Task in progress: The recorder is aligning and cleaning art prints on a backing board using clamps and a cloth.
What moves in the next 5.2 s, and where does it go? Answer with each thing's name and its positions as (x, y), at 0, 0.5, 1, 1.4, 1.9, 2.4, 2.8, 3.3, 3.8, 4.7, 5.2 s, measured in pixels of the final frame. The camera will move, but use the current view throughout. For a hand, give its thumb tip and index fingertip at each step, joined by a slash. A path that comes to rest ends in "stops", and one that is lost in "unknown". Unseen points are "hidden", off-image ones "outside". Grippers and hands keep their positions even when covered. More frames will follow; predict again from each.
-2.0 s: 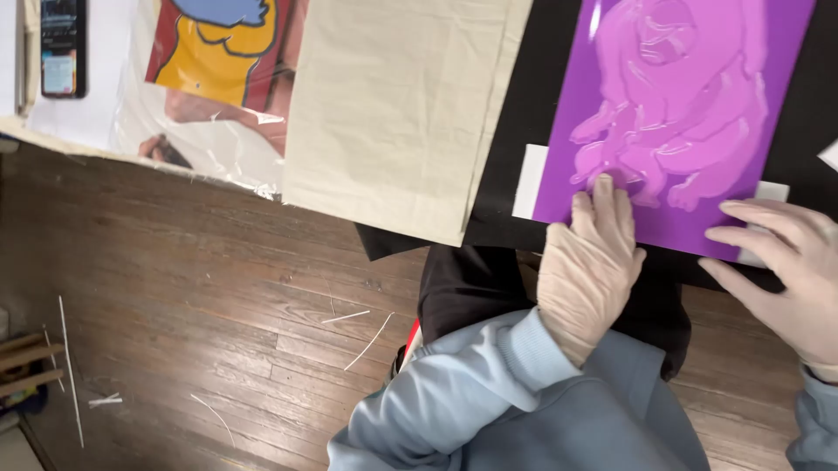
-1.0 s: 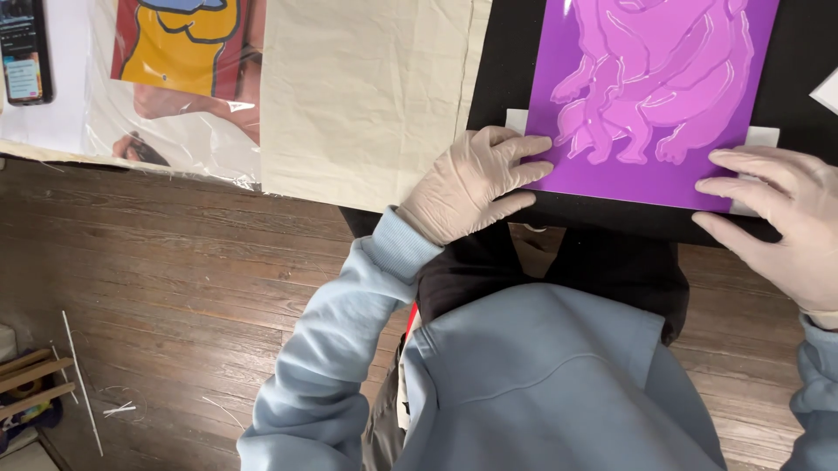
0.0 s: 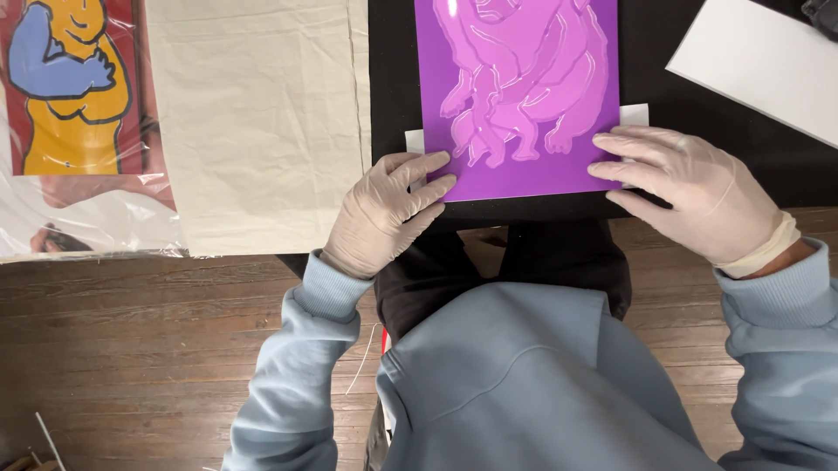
purple gorilla art print: (519, 63) (516, 64) (517, 70) (505, 71) (502, 72) (499, 74) (505, 79) stops
white card strip: (766, 71) (766, 71) (766, 71) (766, 71) (766, 71) (766, 71) (766, 71) (766, 71) (737, 108) (474, 190) (484, 187)
left hand: (438, 208)/(451, 179) (436, 203)/(448, 175) (432, 214)/(439, 181) (422, 208)/(431, 180) (420, 209)/(431, 180) (429, 217)/(433, 179) (494, 171)/(501, 125) (506, 163)/(521, 132) (477, 132)/(505, 115) (495, 126)/(551, 89) (498, 144)/(507, 133)
right hand: (612, 196)/(596, 168) (608, 196)/(593, 167) (597, 197)/(584, 170) (589, 199)/(580, 172) (590, 205)/(574, 177) (587, 202)/(573, 177) (587, 212)/(577, 182) (611, 220)/(600, 183) (734, 199)/(747, 135) (539, 220)/(518, 174) (541, 221)/(521, 173)

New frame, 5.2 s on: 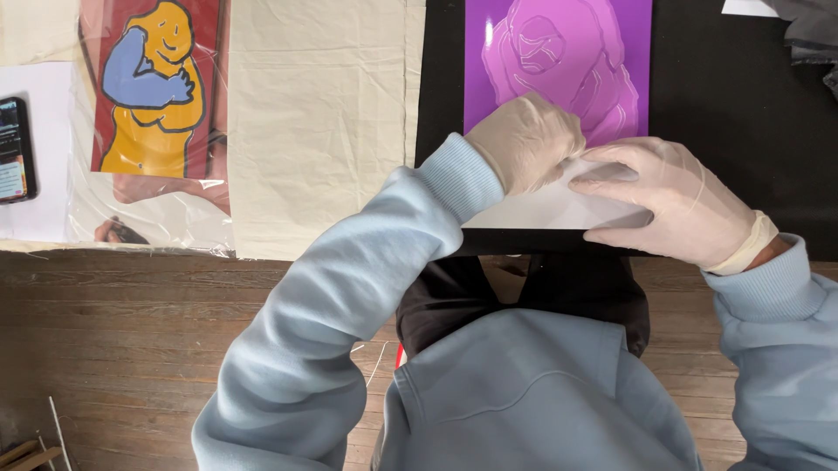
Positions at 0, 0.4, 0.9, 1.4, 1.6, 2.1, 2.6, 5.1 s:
white card strip: (550, 199) (559, 198) (578, 196) (576, 193) (569, 193) (566, 191) (564, 192) (551, 189)
left hand: (552, 161)/(560, 151) (547, 188)/(547, 141) (545, 206)/(557, 143) (548, 199)/(551, 141) (546, 201)/(553, 135) (547, 200)/(553, 136) (548, 200)/(558, 137) (525, 206)/(545, 176)
right hand: (596, 237)/(581, 189) (601, 237)/(584, 189) (652, 179)/(637, 166) (622, 235)/(616, 188) (621, 231)/(611, 182) (621, 231)/(605, 187) (615, 230)/(602, 183) unknown

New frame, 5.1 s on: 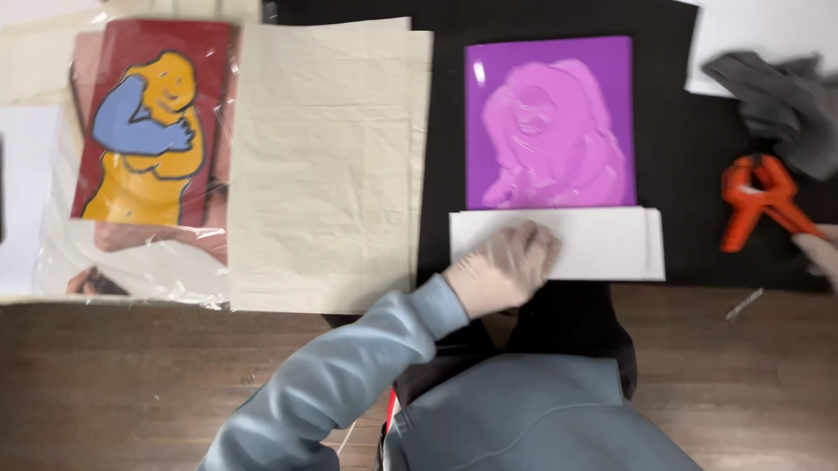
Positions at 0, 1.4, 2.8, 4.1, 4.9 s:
orange spring clamp: hidden (630, 333) (637, 298) (609, 370) (609, 370)
left hand: (527, 258)/(547, 232) (524, 247)/(531, 232) (528, 255)/(536, 237) (527, 293)/(537, 274) (532, 287)/(533, 248)

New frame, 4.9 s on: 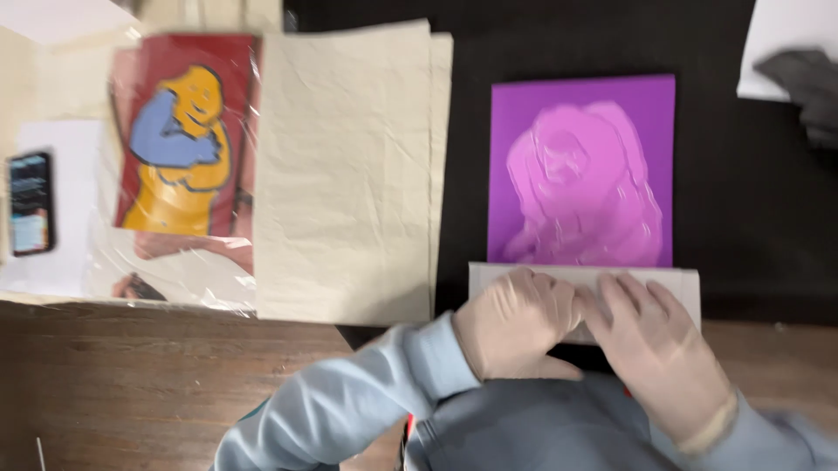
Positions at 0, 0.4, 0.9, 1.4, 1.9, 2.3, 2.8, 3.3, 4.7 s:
orange spring clamp: hidden outside (487, 156) (502, 381) (514, 343) (518, 322) (591, 409) stops
left hand: (566, 305)/(569, 263) outside (458, 189)/(474, 175) (521, 407)/(516, 399) (534, 366)/(521, 365) (538, 345)/(533, 353) (496, 342)/(487, 333) (577, 327)/(588, 285) (603, 368)/(614, 327)
right hand: (618, 330)/(589, 281) (615, 327)/(593, 283) (630, 312)/(600, 263) (619, 309)/(598, 274) (610, 311)/(593, 283) (607, 310)/(589, 280) (611, 317)/(592, 281) (617, 307)/(610, 287) outside

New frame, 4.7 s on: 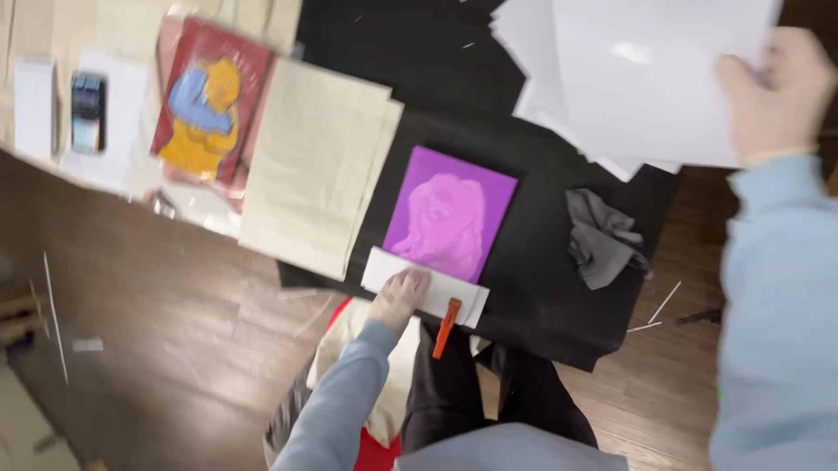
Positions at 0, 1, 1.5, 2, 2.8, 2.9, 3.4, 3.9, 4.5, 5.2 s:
white card strip: (422, 285) (437, 299) (429, 297) (424, 296) (406, 287) stops
white backing strip: (427, 288) (441, 299) (433, 298) (428, 297) hidden hidden hidden hidden hidden hidden
white paper sheet: (661, 72) (493, 191) (481, 192) (479, 193) (462, 188) stops
dark grey cloth: (604, 238) (604, 238) (604, 238) (604, 238) (604, 238) (587, 245) (492, 196) (441, 162) (485, 174) (517, 194)
left hand: (413, 289)/(427, 267) (436, 314)/(443, 286) (430, 314)/(438, 287) (436, 290)/(435, 284) (450, 207)/(441, 178) (452, 208)/(442, 180) (454, 206)/(442, 181) (469, 215)/(451, 200) (481, 219)/(445, 193) (483, 220)/(449, 194)
right hand: (728, 70)/(740, 48) (492, 230)/(476, 200) (479, 231)/(467, 193) (477, 237)/(465, 195) (567, 260)/(576, 216) (588, 269)/(585, 236) (495, 219)/(477, 198) (447, 183)/(421, 168) (488, 195)/(465, 185) (534, 214)/(506, 206)

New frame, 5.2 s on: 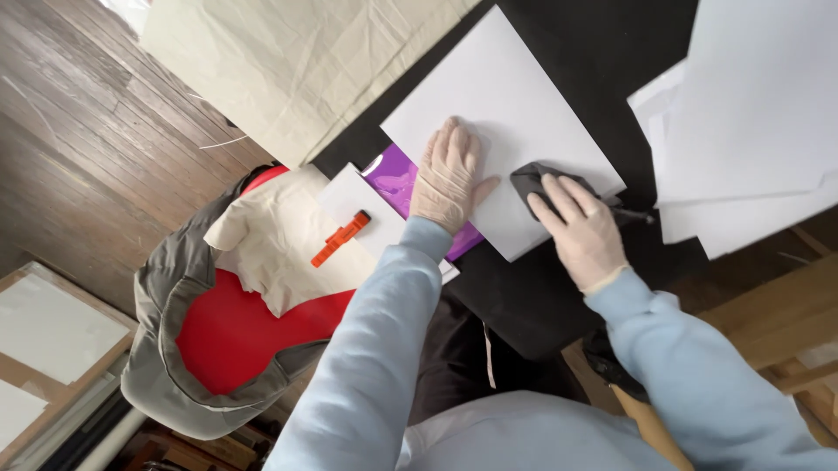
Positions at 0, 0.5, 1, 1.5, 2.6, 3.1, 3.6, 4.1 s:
purple gorilla art print: (401, 183) (401, 183) (401, 183) (401, 183) (401, 183) (401, 183) (432, 195) (457, 170)
dark grey cloth: (563, 194) (544, 160) (553, 177) (563, 191) (613, 258) (640, 258) stops
left hand: (495, 184)/(474, 133) (498, 188)/(476, 135) (497, 191)/(477, 140) (493, 190)/(471, 140) (485, 180)/(462, 133) (458, 208)/(433, 169) (391, 242)/(381, 239) (391, 240)/(382, 240)
right hand: (563, 219)/(538, 195) (523, 174)/(502, 150) (540, 189)/(516, 165) (551, 208)/(520, 181) (572, 263)/(608, 224) (523, 191)/(578, 129) (554, 187)/(603, 138) (724, 179)/(753, 156)

